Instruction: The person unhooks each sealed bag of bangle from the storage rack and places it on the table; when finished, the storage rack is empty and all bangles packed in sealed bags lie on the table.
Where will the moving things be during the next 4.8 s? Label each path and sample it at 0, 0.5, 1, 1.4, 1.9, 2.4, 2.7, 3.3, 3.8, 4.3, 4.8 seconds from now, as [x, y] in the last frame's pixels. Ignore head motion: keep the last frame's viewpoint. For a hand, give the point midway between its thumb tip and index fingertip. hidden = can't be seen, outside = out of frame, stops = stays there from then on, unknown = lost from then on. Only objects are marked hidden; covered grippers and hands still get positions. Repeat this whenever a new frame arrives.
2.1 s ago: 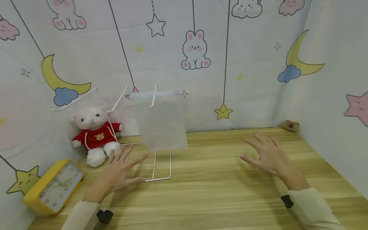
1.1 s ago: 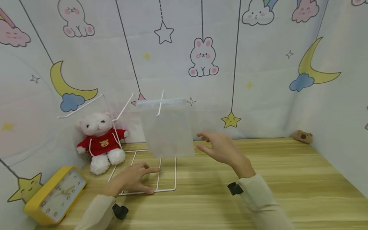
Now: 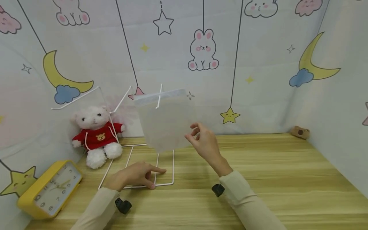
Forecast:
sealed bag with pale bangle: [166, 121] [165, 124] [168, 122] [168, 122] [180, 117] [183, 114] [184, 113] [188, 117] [198, 106] [224, 94] [222, 107]
right hand: [184, 132] [184, 132] [183, 137] [186, 132] [196, 121] [202, 113] [204, 113] [210, 115] [228, 107] [250, 96] [238, 102]

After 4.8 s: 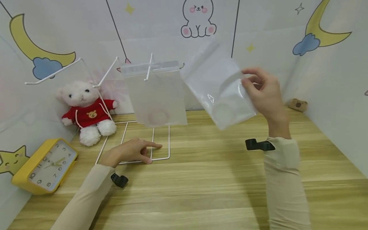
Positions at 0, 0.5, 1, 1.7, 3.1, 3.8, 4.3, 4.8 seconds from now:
sealed bag with pale bangle: [219, 83] [217, 111] [212, 122] [201, 141] [202, 146] stops
sealed bag with pink bangle: [156, 95] [156, 95] [156, 95] [156, 95] [156, 95] [164, 100] [169, 104] [180, 97]
right hand: [236, 77] [216, 96] [216, 112] [214, 134] [182, 116] [174, 119] [179, 114] [191, 99]

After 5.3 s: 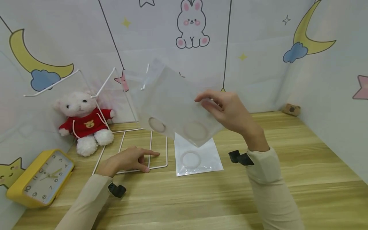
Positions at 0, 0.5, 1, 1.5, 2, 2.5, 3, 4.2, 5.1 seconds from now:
sealed bag with pink bangle: [180, 104] [180, 106] [189, 93] [214, 82] [224, 101] [234, 117] [237, 128] [238, 141] [241, 145]
right hand: [196, 104] [200, 107] [213, 97] [235, 87] [235, 95] [236, 109] [238, 117] [249, 133] [236, 128]

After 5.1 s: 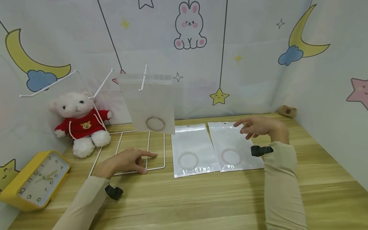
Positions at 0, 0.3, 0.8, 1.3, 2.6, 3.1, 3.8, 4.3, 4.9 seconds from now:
sealed bag with dark bangle: [149, 104] [149, 104] [149, 104] [149, 104] [149, 104] [153, 103] [173, 108] [179, 109] [186, 111]
right hand: [233, 129] [222, 126] [206, 120] [185, 123] [164, 131] [165, 125] [178, 114] [185, 110] [192, 110]

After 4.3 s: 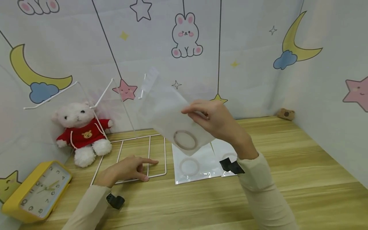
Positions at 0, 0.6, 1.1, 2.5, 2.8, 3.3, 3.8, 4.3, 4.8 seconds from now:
sealed bag with dark bangle: [175, 114] [179, 115] [183, 109] [235, 102] [242, 106] [250, 110] [261, 120] [270, 127] [276, 135]
right hand: [183, 115] [190, 115] [203, 110] [246, 98] [252, 101] [258, 105] [263, 111] [273, 117] [277, 122]

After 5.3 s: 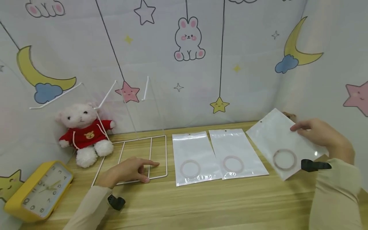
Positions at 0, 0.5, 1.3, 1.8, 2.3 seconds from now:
sealed bag with dark bangle: [282, 142] [284, 146] [280, 151] stops
right hand: [288, 131] [291, 136] [292, 145] [296, 147] unknown

